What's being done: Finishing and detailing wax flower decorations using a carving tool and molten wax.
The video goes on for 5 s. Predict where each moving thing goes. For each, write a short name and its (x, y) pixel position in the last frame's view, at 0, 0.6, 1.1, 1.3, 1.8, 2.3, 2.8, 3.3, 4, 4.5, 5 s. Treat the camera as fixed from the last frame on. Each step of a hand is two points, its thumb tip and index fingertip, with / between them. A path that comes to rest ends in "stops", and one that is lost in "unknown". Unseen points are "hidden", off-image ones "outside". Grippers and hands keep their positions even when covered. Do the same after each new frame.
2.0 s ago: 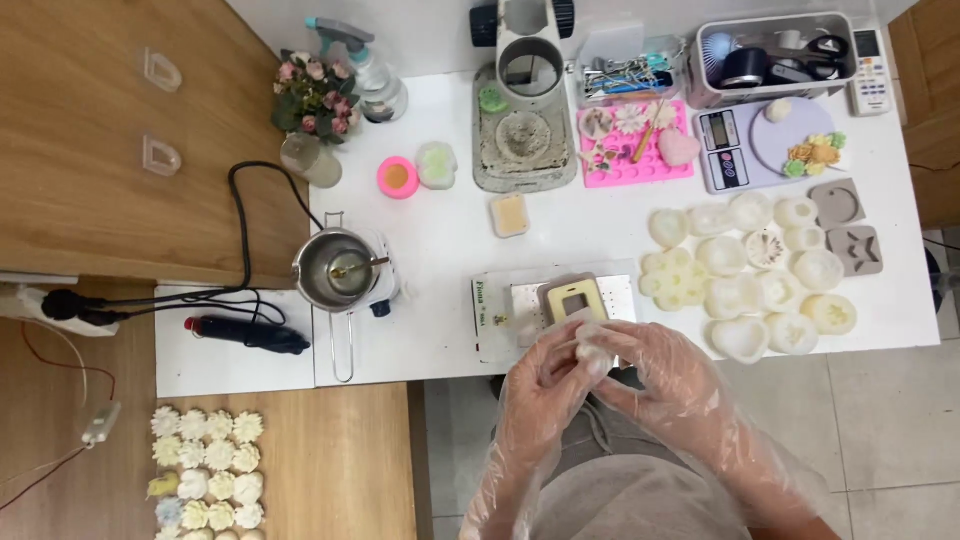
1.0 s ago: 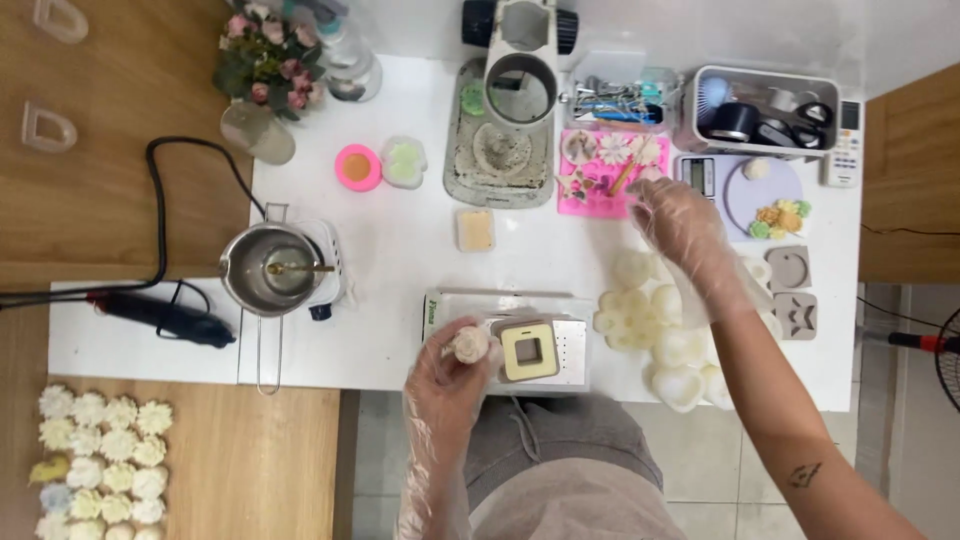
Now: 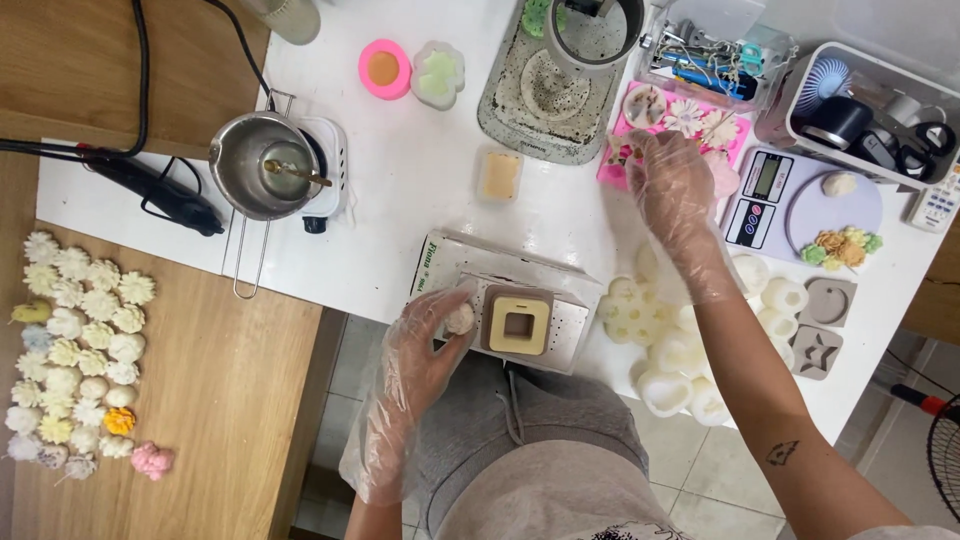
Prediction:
white wax flower: (458, 318) (499, 332) stops
small gold spoon: (297, 172) (297, 172) (283, 179) (269, 185) (297, 172) (291, 172) (310, 179) (287, 201) (278, 235) (295, 217) (313, 205)
steel melting pot with wire handle: (266, 165) (266, 165) (266, 165) (266, 165) (266, 165) (266, 165) (266, 165) (266, 165) (266, 165) (274, 199) (263, 200)
left hand: (466, 333)/(461, 292) (439, 366)/(424, 305) (230, 315)/(200, 287) (249, 312)/(224, 279) (235, 311)/(215, 282) (231, 309)/(207, 278) (228, 303)/(208, 275) (225, 300)/(201, 273) (229, 296)/(206, 267) (268, 296)/(273, 266) (260, 293)/(270, 264)
right hand: (634, 169)/(633, 137) (412, 227)/(412, 187) (272, 173)/(291, 171) (235, 168)/(255, 172) (268, 152)/(291, 175) (257, 158)/(282, 171) (275, 159)/(298, 179) (253, 188)/(276, 198) (255, 238)/(262, 232) (273, 203)/(284, 217) (310, 186)/(313, 203)

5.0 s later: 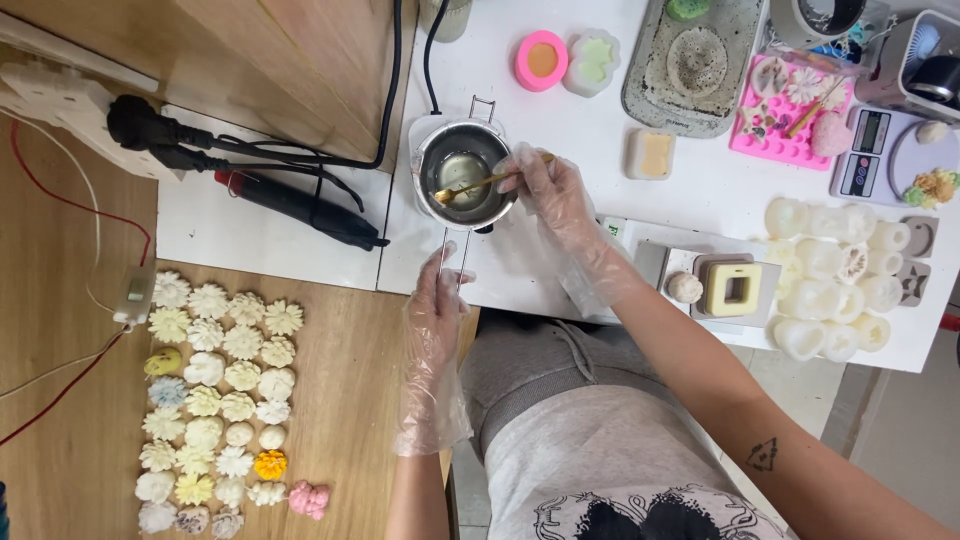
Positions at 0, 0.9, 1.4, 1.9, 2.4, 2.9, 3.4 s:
small gold spoon: (489, 180) outside outside outside (639, 176) (499, 179) (485, 187)
left hand: (445, 277)/(446, 247) (424, 259)/(394, 233) unknown
right hand: (526, 153)/(504, 175) outside (902, 160)/(865, 162) (924, 161)/(905, 157) (614, 160)/(589, 168) (514, 126)/(512, 145) (505, 115)/(505, 140)

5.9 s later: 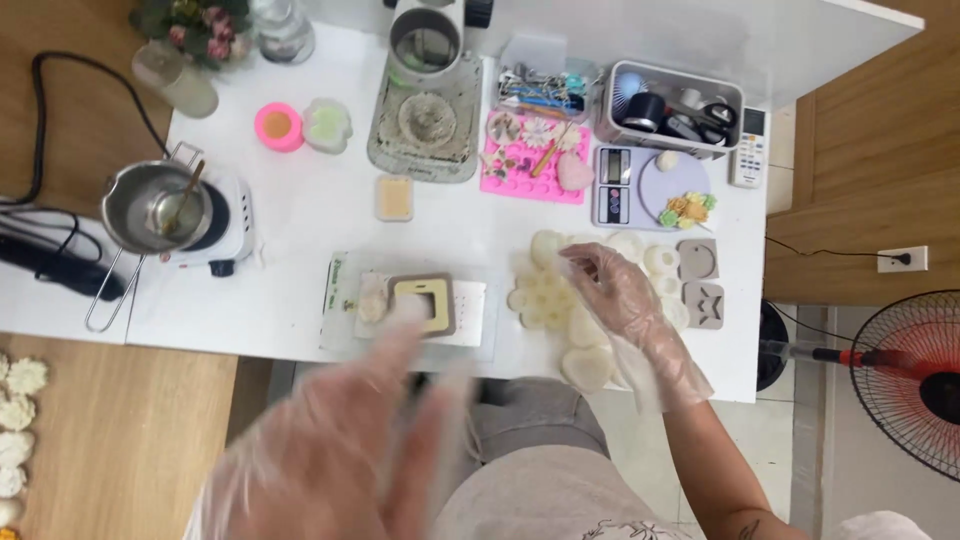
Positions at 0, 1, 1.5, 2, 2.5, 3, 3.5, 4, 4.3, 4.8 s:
white wax flower: (372, 305) (389, 317) (356, 268) (332, 179) (195, 200) (166, 231) (199, 228) (235, 189) (169, 154) (112, 198)
wooden-handled carving awl: (545, 156) (611, 217) (661, 263) (721, 229) (254, 407) (236, 423) (211, 391) (235, 296) (263, 268) (243, 284)
left hand: (385, 444)/(314, 344) (401, 329)/(385, 294) (377, 276)/(350, 243) (355, 210)/(339, 148) (248, 237)/(192, 131) (219, 264)/(147, 156) (233, 258)/(167, 156) (236, 209)/(276, 122) (102, 117)/(175, 88) (54, 130)/(125, 90)
right hand: (572, 273)/(568, 253) (567, 160)/(563, 146) (637, 265)/(658, 256) (719, 221)/(724, 203) (293, 414)/(373, 363) (236, 387)/(303, 370) (215, 389)/(272, 320) (274, 302)/(277, 267) (285, 280)/(291, 252) (274, 292)/(269, 263)

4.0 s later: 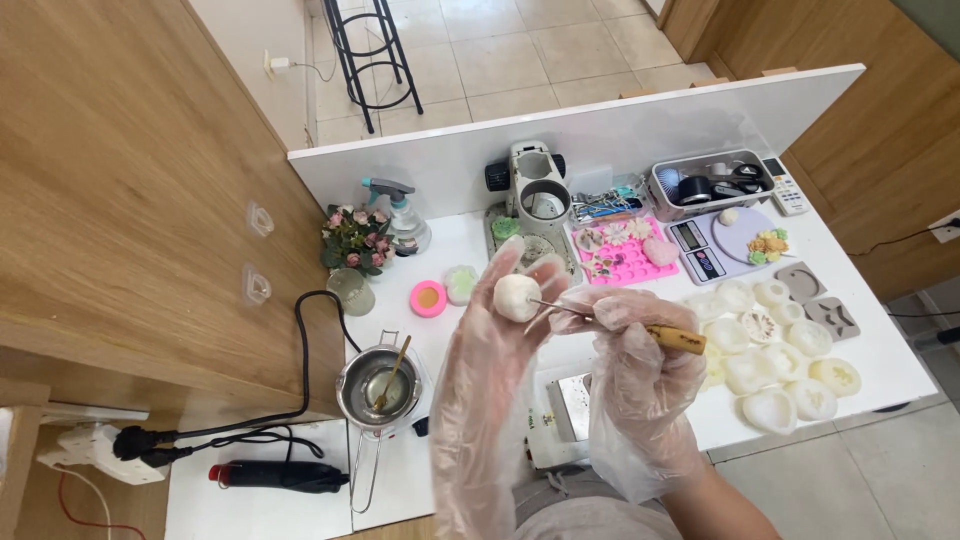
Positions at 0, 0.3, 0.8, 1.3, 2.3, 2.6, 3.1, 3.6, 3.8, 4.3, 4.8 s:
white wax flower: (516, 297) (483, 285) (488, 314) (494, 316) hidden hidden hidden hidden hidden (409, 386) (420, 398)
wooden-handled carving awl: (630, 326) (577, 332) (572, 347) (570, 346) (572, 341) (472, 323) (415, 348) (423, 366) (446, 360) (500, 373) hidden
left hand: (540, 302)/(518, 249) (454, 271)/(472, 245) (467, 277)/(477, 247) (477, 278)/(489, 248) (479, 278)/(493, 246) (374, 281)/(391, 258) (359, 314)/(338, 288) (362, 332)/(369, 315) (379, 336)/(396, 338) (422, 350)/(428, 367) (439, 364)/(451, 376)
right hand: (636, 330)/(619, 312) (577, 344)/(582, 319) (572, 356)/(577, 329) (578, 357)/(578, 336) (571, 351)/(579, 331) (469, 335)/(476, 316) (413, 348)/(407, 353) (421, 374)/(416, 366) (444, 368)/(442, 351) (492, 382)/(509, 366) (505, 377)/(516, 369)

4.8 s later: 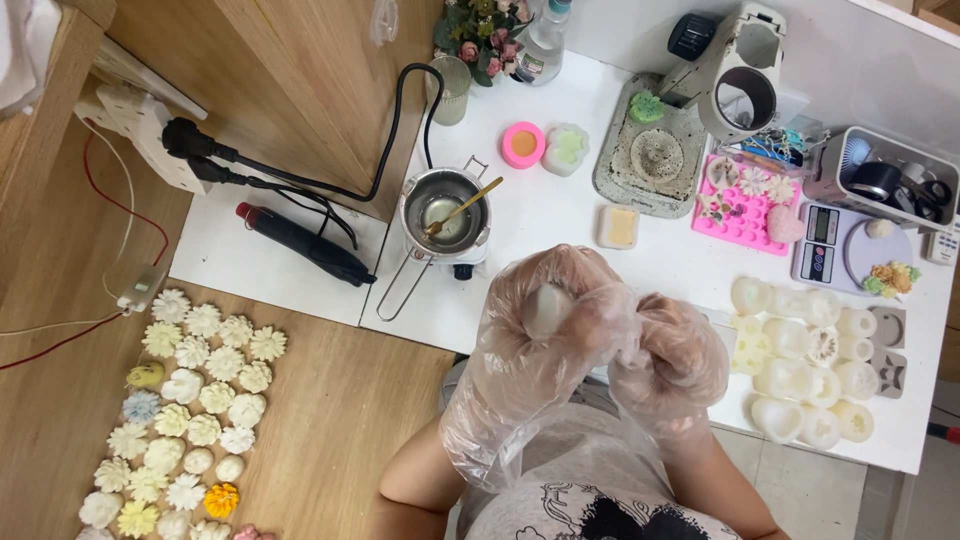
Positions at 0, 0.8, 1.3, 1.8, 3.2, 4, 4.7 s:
white wax flower: (547, 310) (555, 331) (557, 334) (571, 354) (549, 310) (538, 301) (529, 293)
left hand: (615, 298)/(612, 317) (636, 337)/(612, 357) (645, 342)/(613, 369) (677, 376)/(634, 390) (609, 319)/(584, 327) (525, 229)/(540, 234) (587, 285)/(579, 289)
right hand: (622, 328)/(631, 323) (590, 365)/(623, 346) (624, 376)/(649, 341) (624, 377)/(637, 349) (570, 352)/(561, 271) (547, 282)/(570, 290) (605, 313)/(599, 310)

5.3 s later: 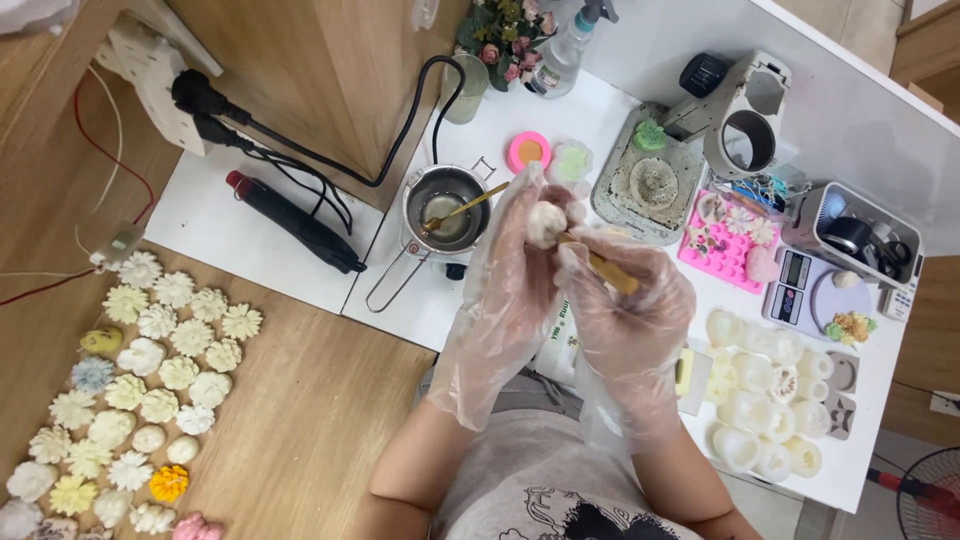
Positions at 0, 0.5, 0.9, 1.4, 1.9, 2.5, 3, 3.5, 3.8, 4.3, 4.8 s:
white wax flower: (545, 225) (546, 218) (555, 223) (550, 214) (545, 206) (685, 295) (727, 338) (726, 365) (711, 360) (743, 382) (749, 374)
wooden-handled carving awl: (591, 261) (599, 275) (596, 270) (600, 279) (684, 377) (780, 462) (773, 457) (772, 453) (720, 444) (806, 476) (698, 460)
left hand: (527, 176)/(562, 174) (521, 180)/(558, 206) (533, 188)/(564, 210) (610, 222)/(590, 182) (545, 162)/(543, 179) (669, 235)/(719, 284) (709, 274)/(760, 329) (746, 319)/(733, 362) (707, 313)/(712, 346) (747, 339)/(747, 392) (751, 321)/(750, 381)
right hand: (572, 262)/(593, 252) (581, 263)/(587, 248) (579, 257)/(585, 242) (576, 261)/(585, 242) (691, 387)/(701, 368) (761, 467)/(785, 442) (759, 476)/(788, 454) (751, 463)/(742, 425) (698, 467)/(713, 451) (818, 487)/(782, 458) (670, 491)/(693, 478)

